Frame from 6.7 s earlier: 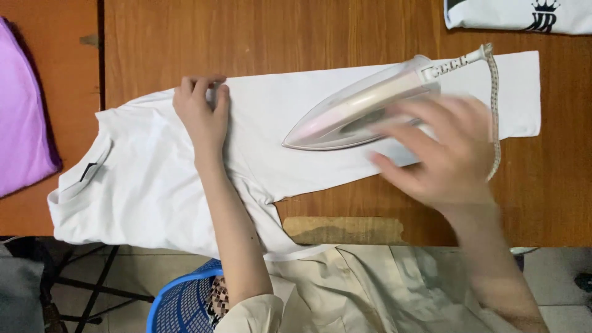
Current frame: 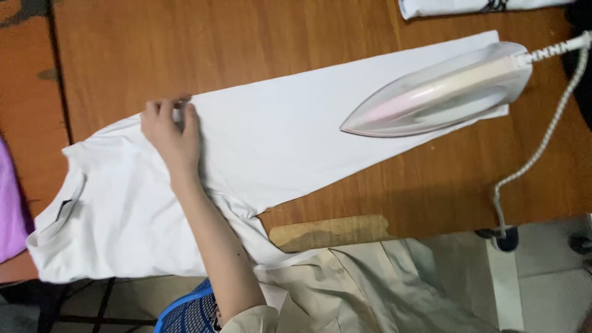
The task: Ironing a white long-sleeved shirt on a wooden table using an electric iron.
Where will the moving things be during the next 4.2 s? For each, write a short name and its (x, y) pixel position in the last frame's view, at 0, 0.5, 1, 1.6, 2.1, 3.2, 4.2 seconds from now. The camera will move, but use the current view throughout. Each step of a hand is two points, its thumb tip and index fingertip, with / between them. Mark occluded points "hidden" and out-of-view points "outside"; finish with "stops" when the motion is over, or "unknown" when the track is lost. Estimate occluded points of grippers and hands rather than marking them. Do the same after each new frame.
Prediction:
pink and white electric iron: (439, 94) (424, 90) (438, 86) (440, 93) (427, 90) (374, 96) (449, 84)

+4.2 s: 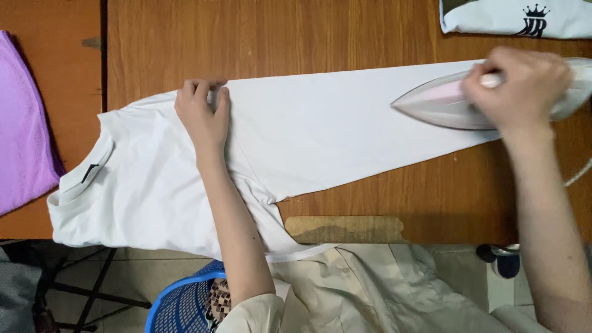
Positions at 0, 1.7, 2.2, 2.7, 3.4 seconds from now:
pink and white electric iron: (490, 94) (588, 203) stops
white long-sleeved shirt: (188, 174) (188, 174) (188, 174) (213, 176) (278, 168)
left hand: (222, 89)/(222, 82) (228, 90)/(227, 86) (228, 97)/(228, 88) (214, 158)/(184, 128) (288, 140)/(263, 106)

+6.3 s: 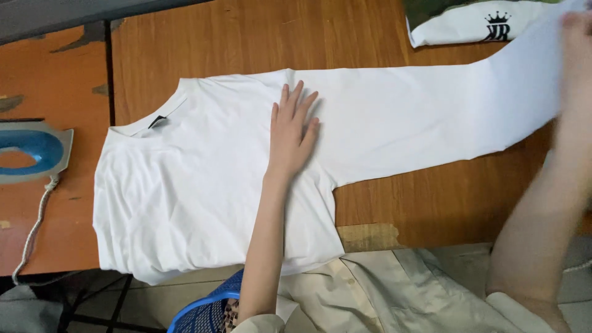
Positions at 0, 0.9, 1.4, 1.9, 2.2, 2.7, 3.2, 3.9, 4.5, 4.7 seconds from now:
white long-sleeved shirt: (254, 166) (255, 174) (327, 163) (326, 162) (318, 165) (305, 161) (308, 165) (305, 152) stops
left hand: (317, 120)/(316, 94) (320, 121)/(316, 94) (402, 108)/(395, 81) (195, 179)/(179, 163) (165, 186)/(177, 167) (153, 68)/(162, 56) (245, 68)/(244, 59) (309, 37)/(303, 17) (217, 272)/(204, 271) (221, 257)/(189, 252)
right hand: (557, 44)/(564, 47) (346, 126)/(356, 97) (423, 126)/(435, 81) (435, 121)/(443, 80) (437, 120)/(448, 80) (445, 112)/(458, 73) (411, 53)/(398, 42) (406, 41)/(407, 33) (393, 269)/(392, 261) (376, 263)/(370, 261)

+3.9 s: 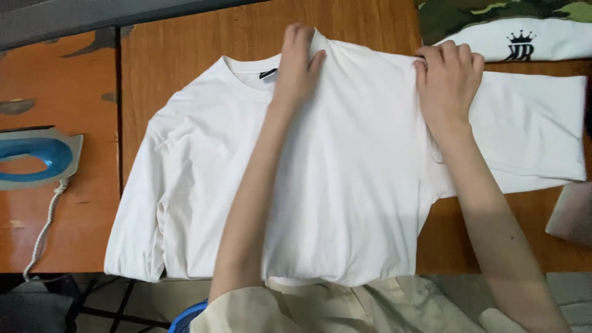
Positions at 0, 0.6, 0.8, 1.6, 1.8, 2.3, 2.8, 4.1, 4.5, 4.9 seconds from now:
white long-sleeved shirt: (310, 162) (303, 167) (305, 166) (317, 196) (321, 200) (334, 191) (322, 197) (328, 198) (321, 209) (321, 209)
folded camouflage and white shirt: (507, 28) (507, 28) (507, 28) (507, 28) (507, 28) (507, 28) (507, 28) (507, 28) (506, 22) (539, 10)
left hand: (316, 52)/(310, 31) (216, 285)/(203, 283) (220, 270)/(189, 263) (220, 316)/(196, 305) (215, 261)/(190, 239) (229, 181)/(200, 158) (229, 188)/(194, 162) (215, 124)/(216, 114) (219, 125)/(220, 118) (221, 123)/(220, 118)
right hand: (418, 59)/(419, 51) (393, 292)/(392, 282) (376, 283)/(371, 279) (497, 271)/(497, 254) (451, 189)/(450, 167) (439, 132)/(452, 99) (426, 132)/(424, 109) (464, 168)/(457, 151) (424, 12)/(454, 2) (445, 15)/(451, 4)

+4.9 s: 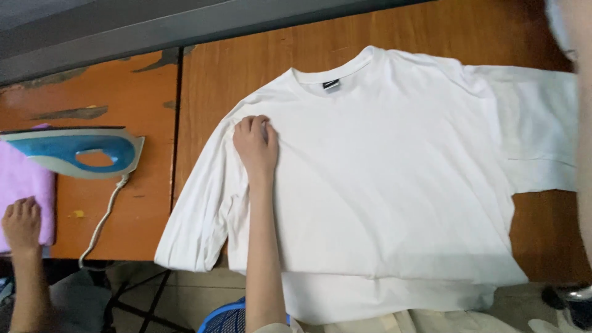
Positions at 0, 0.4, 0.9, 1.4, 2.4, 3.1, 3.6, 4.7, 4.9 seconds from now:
folded camouflage and white shirt: (566, 26) (529, 65) (362, 161) (397, 180) (352, 201) (359, 221) (355, 201) (359, 210) (345, 196)
left hand: (266, 125)/(266, 121) (353, 103)/(359, 88) (329, 136)/(372, 125) (311, 164)/(364, 148) (334, 193)/(326, 180) (378, 246)/(354, 192) (373, 211)/(330, 173) (356, 216)/(350, 198) (335, 204)/(331, 182)
right hand: (474, 33)/(479, 24) (459, 89)/(464, 93) (338, 198)/(308, 157) (423, 146)/(415, 147) (376, 163)/(358, 153) (370, 174)/(371, 186) (379, 163)/(384, 139) (404, 217)/(392, 196) (412, 210)/(403, 192)

